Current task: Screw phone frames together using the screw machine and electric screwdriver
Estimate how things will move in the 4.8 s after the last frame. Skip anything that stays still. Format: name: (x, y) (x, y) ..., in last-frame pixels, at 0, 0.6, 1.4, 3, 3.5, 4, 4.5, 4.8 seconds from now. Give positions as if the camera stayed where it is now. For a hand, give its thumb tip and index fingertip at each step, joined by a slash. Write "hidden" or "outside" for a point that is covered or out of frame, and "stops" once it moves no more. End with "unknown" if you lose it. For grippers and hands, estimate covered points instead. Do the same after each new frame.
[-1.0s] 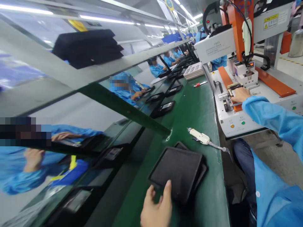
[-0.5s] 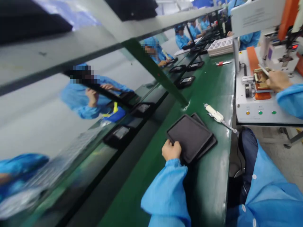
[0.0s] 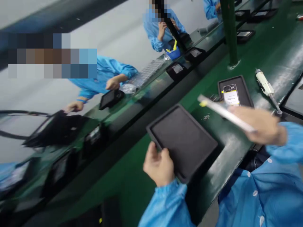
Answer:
black foam tray: (182, 141) (191, 152) (196, 146) stops
phone frame with yellow tab: (286, 106) (189, 152) (185, 154) stops
white electric screwdriver: (264, 83) hidden hidden (193, 121) (190, 128) (191, 130) (191, 129) (188, 138)
left hand: (166, 144)/(154, 140) (185, 157)/(180, 152) (173, 158)/(170, 152) (164, 165)/(137, 154) (156, 180)/(124, 173) (156, 181)/(135, 175) (156, 185)/(138, 179) (151, 197)/(132, 195)

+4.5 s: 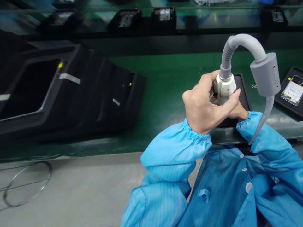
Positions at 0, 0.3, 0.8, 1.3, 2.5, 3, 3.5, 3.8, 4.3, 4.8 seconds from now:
black foam tray: (234, 101) (234, 101) (234, 101) (234, 101) (234, 101) (234, 101) (234, 101) (234, 101) (234, 101) (172, 84)
phone frame with yellow tab: (226, 98) (226, 98) (226, 98) (226, 98) (226, 98) (226, 98) (229, 99) (228, 99) (229, 104) (170, 88)
white electric screwdriver: (224, 88) (218, 92) (223, 90) (222, 88) hidden hidden hidden hidden hidden hidden
left hand: (237, 92)/(230, 74) (230, 96)/(223, 80) (236, 97)/(229, 76) (236, 94)/(232, 76) (194, 97)/(189, 94) (210, 104)/(208, 99) (234, 102)/(225, 90) (233, 104)/(230, 88) (221, 107)/(209, 97) (139, 97)/(128, 93)
right hand: (206, 111)/(209, 102) (208, 110)/(211, 105) (208, 109)/(215, 106) (208, 108)/(211, 104) unknown

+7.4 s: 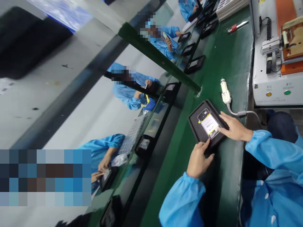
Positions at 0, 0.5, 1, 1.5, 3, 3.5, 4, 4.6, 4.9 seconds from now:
black foam tray: (207, 124) (205, 124) (205, 124) (205, 124) (196, 122) (163, 119) (223, 113) (238, 104) (237, 104)
phone frame with yellow tab: (209, 123) (206, 122) (227, 111) outside hidden hidden hidden hidden hidden
left hand: (210, 151)/(210, 140) (206, 123)/(203, 125) (230, 126)/(226, 123) (251, 131)/(254, 125) (209, 136)/(208, 130) (186, 135)/(182, 130) (242, 136)/(243, 130) (211, 119)/(203, 118) (194, 130)/(195, 124)
right hand: (219, 127)/(218, 116) (215, 128)/(214, 120) (216, 118)/(225, 87) (285, 14)/outside unknown

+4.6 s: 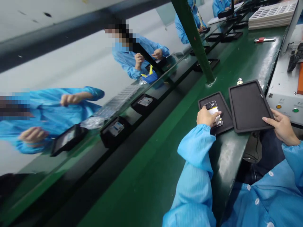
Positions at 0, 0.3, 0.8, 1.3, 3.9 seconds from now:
black foam tray: (250, 106) (248, 106) (247, 104) (249, 104) (209, 123)
left hand: (218, 112)/(209, 109) (198, 116)/(199, 112) (223, 112)/(211, 109) (206, 105)/(205, 103) unknown
right hand: (262, 117)/(263, 108) (262, 114)/(263, 108) (261, 113)/(263, 107) (261, 114)/(262, 107) (221, 134)/(221, 125)

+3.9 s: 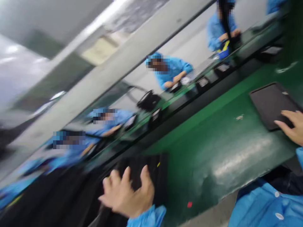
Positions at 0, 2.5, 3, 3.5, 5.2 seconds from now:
black foam tray: (276, 106) (293, 90) stops
phone frame with yellow tab: hidden (288, 103) (298, 97) (294, 94) hidden
phone frame with yellow tab: hidden hidden hidden outside (291, 104)
left hand: (150, 168)/(136, 164) (271, 102)/(272, 104) (279, 92)/(280, 96) (294, 93)/(291, 96) unknown

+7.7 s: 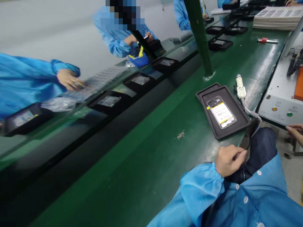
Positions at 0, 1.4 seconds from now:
black foam tray: (224, 112) (211, 110)
phone frame with yellow tab: (222, 112) (214, 112)
left hand: (244, 152)/(244, 153) (218, 132)/(208, 128)
right hand: (285, 129)/(288, 128) (220, 127)/(228, 115)

